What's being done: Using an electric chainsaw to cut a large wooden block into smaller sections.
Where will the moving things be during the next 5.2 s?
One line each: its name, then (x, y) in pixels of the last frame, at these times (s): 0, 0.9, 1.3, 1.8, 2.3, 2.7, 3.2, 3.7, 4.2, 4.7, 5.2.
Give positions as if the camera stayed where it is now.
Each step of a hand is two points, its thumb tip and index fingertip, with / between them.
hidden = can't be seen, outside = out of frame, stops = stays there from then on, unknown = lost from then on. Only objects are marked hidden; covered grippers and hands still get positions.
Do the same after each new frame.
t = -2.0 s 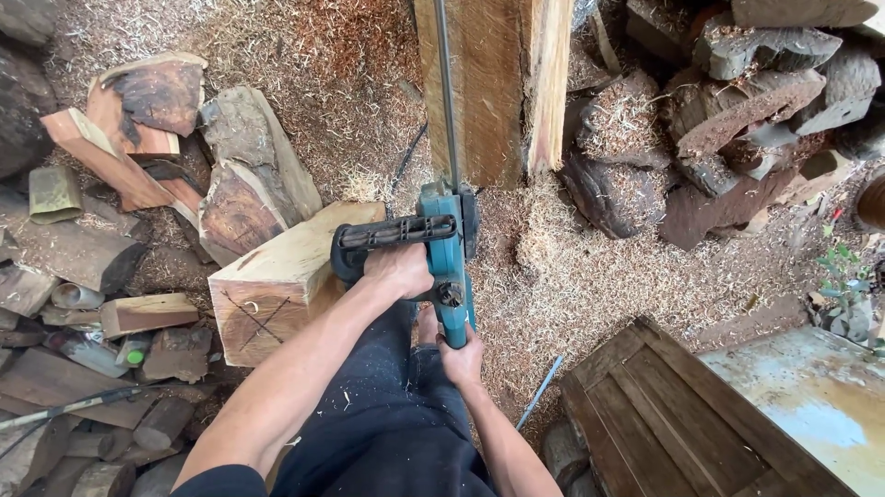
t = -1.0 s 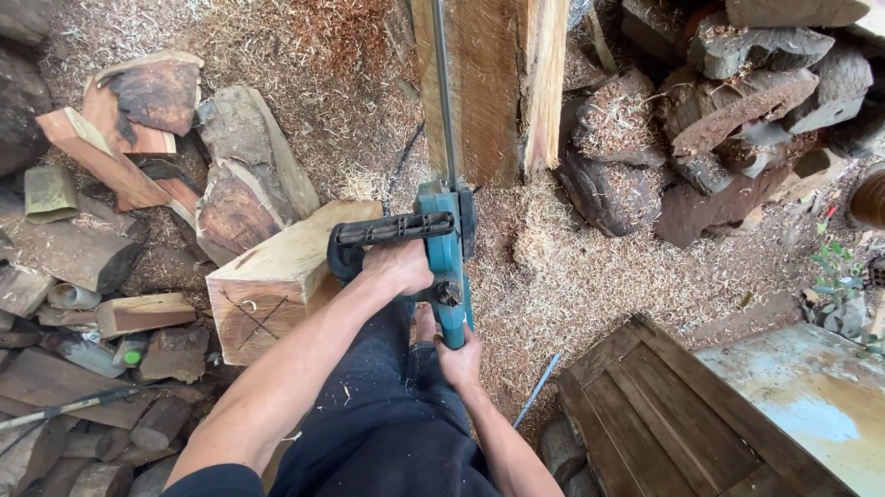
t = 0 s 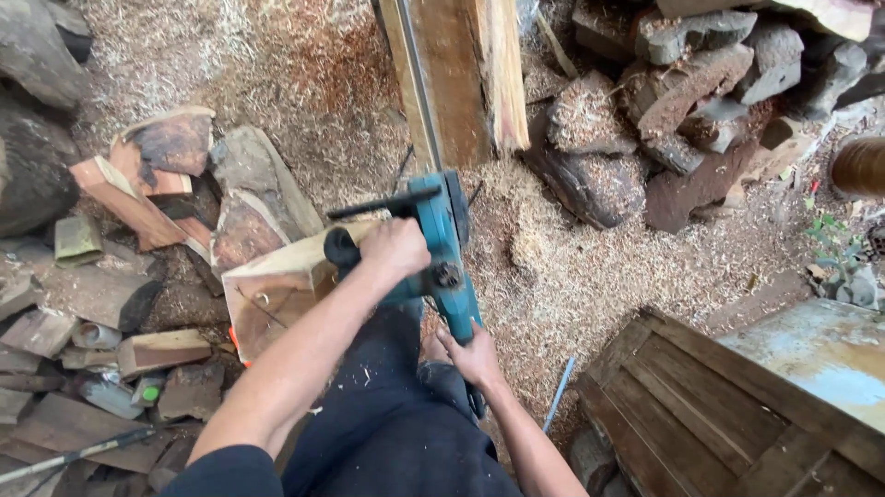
teal electric chainsaw: (437, 226) (442, 249) (446, 268) (456, 295) (459, 318) (461, 334) (463, 353) (466, 363) (468, 371) (469, 376) (463, 351)
left hand: (418, 253)/(407, 248) (426, 261)/(406, 247) (431, 284)/(413, 271) (440, 312)/(421, 294) (451, 337)/(430, 320) (456, 360)/(434, 345) (456, 384)/(438, 370) (456, 393)/(444, 383) (457, 400)/(445, 389) (461, 407)/(446, 395) (456, 381)/(441, 367)
right hand: (438, 331)/(452, 335) (439, 360)/(454, 358) (444, 375)/(460, 372) (451, 402)/(465, 394) (460, 423)/(475, 414) (460, 434)/(474, 424) (463, 452)/(475, 441) (467, 459)/(479, 446) (470, 465)/(482, 454) (471, 471)/(483, 459) (464, 444)/(476, 435)

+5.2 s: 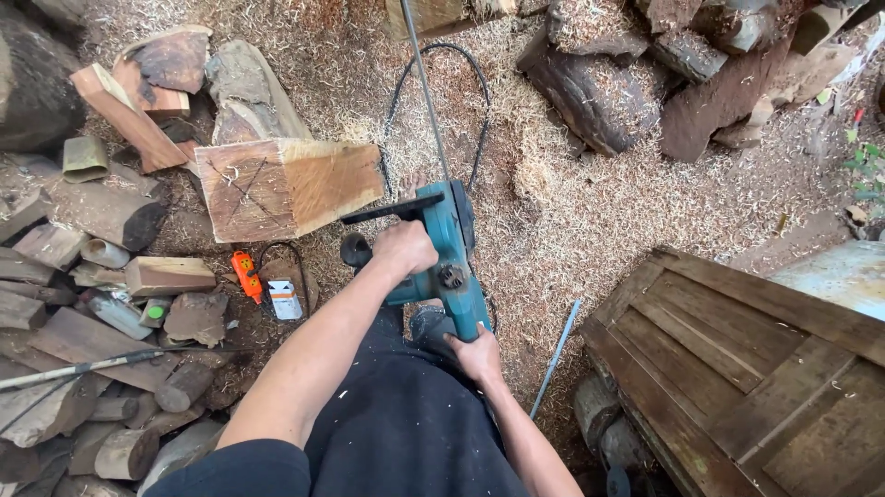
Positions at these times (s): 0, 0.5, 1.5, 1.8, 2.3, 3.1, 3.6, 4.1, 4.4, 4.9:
teal electric chainsaw: (442, 237) (440, 231) (433, 190) (432, 182) (422, 147) (414, 105) (414, 116) stops
left hand: (430, 255)/(418, 249) (425, 247)/(415, 241) (412, 207)/(406, 204) (410, 198)/(404, 194) (403, 159)/(396, 154) (392, 115)/(386, 112) (391, 125)/(386, 125) (401, 115)/(386, 121) (424, 79)/(388, 104) (424, 95)/(398, 115)
right hand: (444, 338)/(459, 334) (440, 330)/(454, 326) (432, 300)/(449, 299) (430, 292)/(446, 293) (425, 262)/(441, 267) (417, 228)/(432, 235) (416, 231)/(431, 235) (412, 219)/(426, 215) stops

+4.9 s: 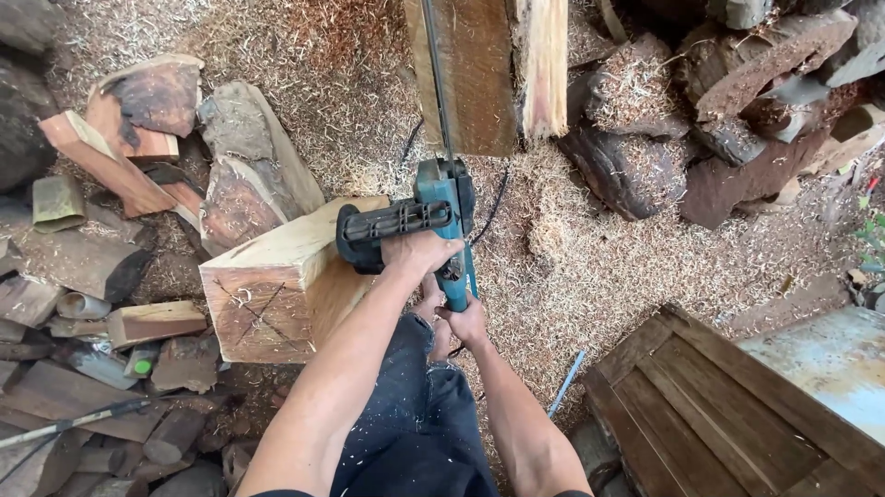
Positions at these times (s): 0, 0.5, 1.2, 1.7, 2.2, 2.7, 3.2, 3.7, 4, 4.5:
left hand: (472, 238)/(435, 236) (467, 238)/(441, 230) (457, 246)/(436, 235) (465, 239)/(439, 232) (469, 234)/(432, 227) (462, 237)/(430, 240) (468, 237)/(433, 238) (472, 241)/(434, 238) (469, 239)/(426, 236) (460, 235)/(417, 223)
right hand: (431, 311)/(445, 302) (430, 307)/(444, 295) (431, 296)/(444, 279) (429, 302)/(444, 291) (430, 307)/(447, 302) (428, 309)/(445, 305) (431, 311)/(448, 303) (432, 311)/(449, 302) (427, 305)/(446, 299) (425, 295)/(438, 283)

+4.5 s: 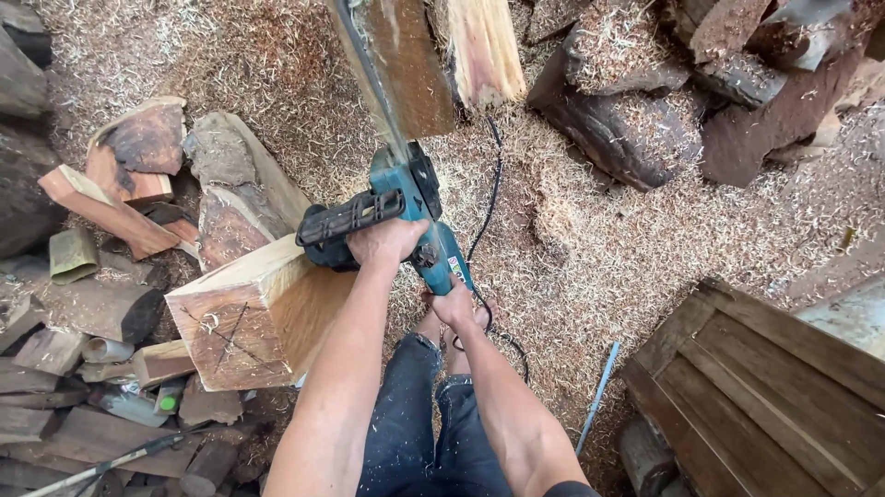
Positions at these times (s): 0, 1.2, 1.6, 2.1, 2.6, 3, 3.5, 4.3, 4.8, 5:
teal electric chainsaw: (409, 203) (413, 189) (408, 177) (406, 149) (409, 164) (410, 178) (412, 185) (408, 165) (409, 154) (412, 158)
left hand: (431, 223)/(389, 218) (370, 224)/(388, 218) (363, 217)/(374, 212) (428, 187)/(407, 174) (429, 208)/(398, 196) (416, 224)/(393, 202) (415, 226)/(393, 201) (426, 205)/(396, 196) (427, 198)/(401, 194) (422, 209)/(399, 198)
right hand: (419, 296)/(433, 282) (425, 263)/(432, 246) (428, 238)/(432, 227) (416, 212)/(427, 204) (421, 229)/(432, 222) (421, 249)/(436, 241) (421, 252)/(435, 250) (422, 233)/(431, 223) (428, 218)/(433, 208) (430, 230)/(436, 219)

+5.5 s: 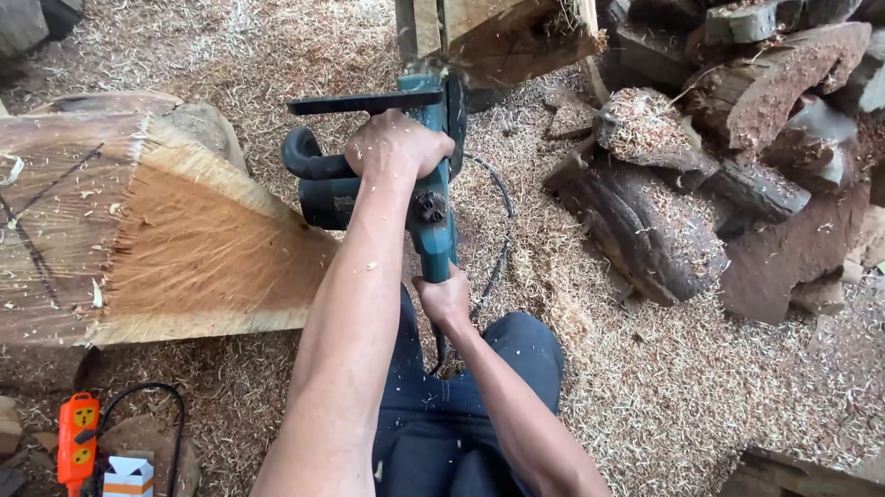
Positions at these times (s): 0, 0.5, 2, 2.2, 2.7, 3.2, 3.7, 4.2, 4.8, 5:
teal electric chainsaw: (427, 144) (423, 151) (436, 193) (442, 225) (460, 211) (471, 90) (457, 118) (458, 141) (462, 175) (461, 203)
left hand: (438, 151)/(410, 150) (436, 162)/(408, 164) (464, 184)/(413, 198) (487, 218)/(410, 226) (413, 209)/(409, 211) (417, 82)/(410, 99) (408, 117)/(398, 125) (413, 131)/(403, 140) (418, 166)/(410, 174) (417, 191)/(410, 200)
right hand: (415, 283)/(423, 276) (410, 273)/(419, 267) (410, 328)/(426, 320) (421, 389)/(442, 394) (426, 481)/(457, 463) (439, 358)/(473, 370) (427, 392)/(455, 384) (432, 401)/(459, 401) (441, 442)/(465, 434) (443, 470)/(463, 458)

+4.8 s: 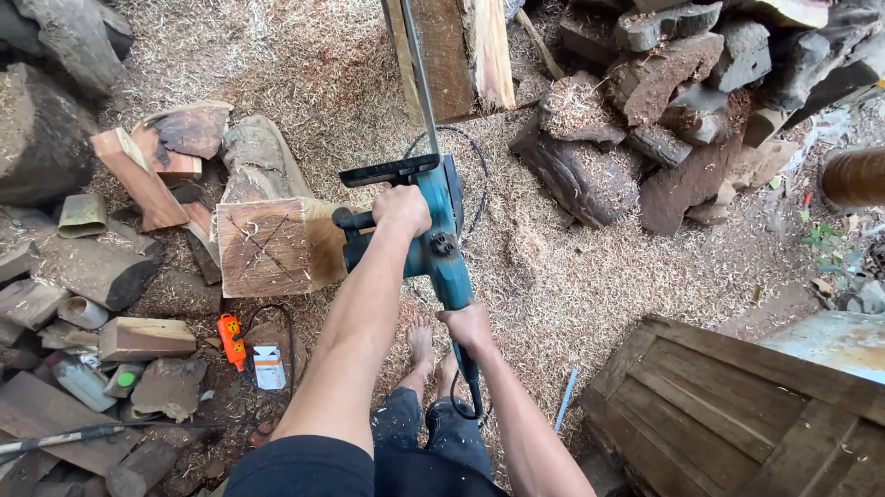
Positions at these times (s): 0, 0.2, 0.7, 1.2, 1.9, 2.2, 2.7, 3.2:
teal electric chainsaw: (436, 207) (436, 219) (442, 246) (438, 217) (435, 190) (437, 205) (436, 213) (437, 219)
left hand: (415, 214)/(412, 209) (416, 223)/(413, 220) (420, 250)/(419, 250) (416, 221)/(417, 222) (414, 194)/(413, 193) (416, 210)/(414, 208) (415, 218)/(412, 215) (415, 228)/(414, 225)
right hand: (436, 319)/(446, 316) (437, 328)/(446, 324) (442, 353)/(452, 350) (438, 329)/(450, 324) (436, 299)/(446, 292) (439, 314)/(448, 305) (440, 324)/(446, 319) (439, 331)/(447, 325)

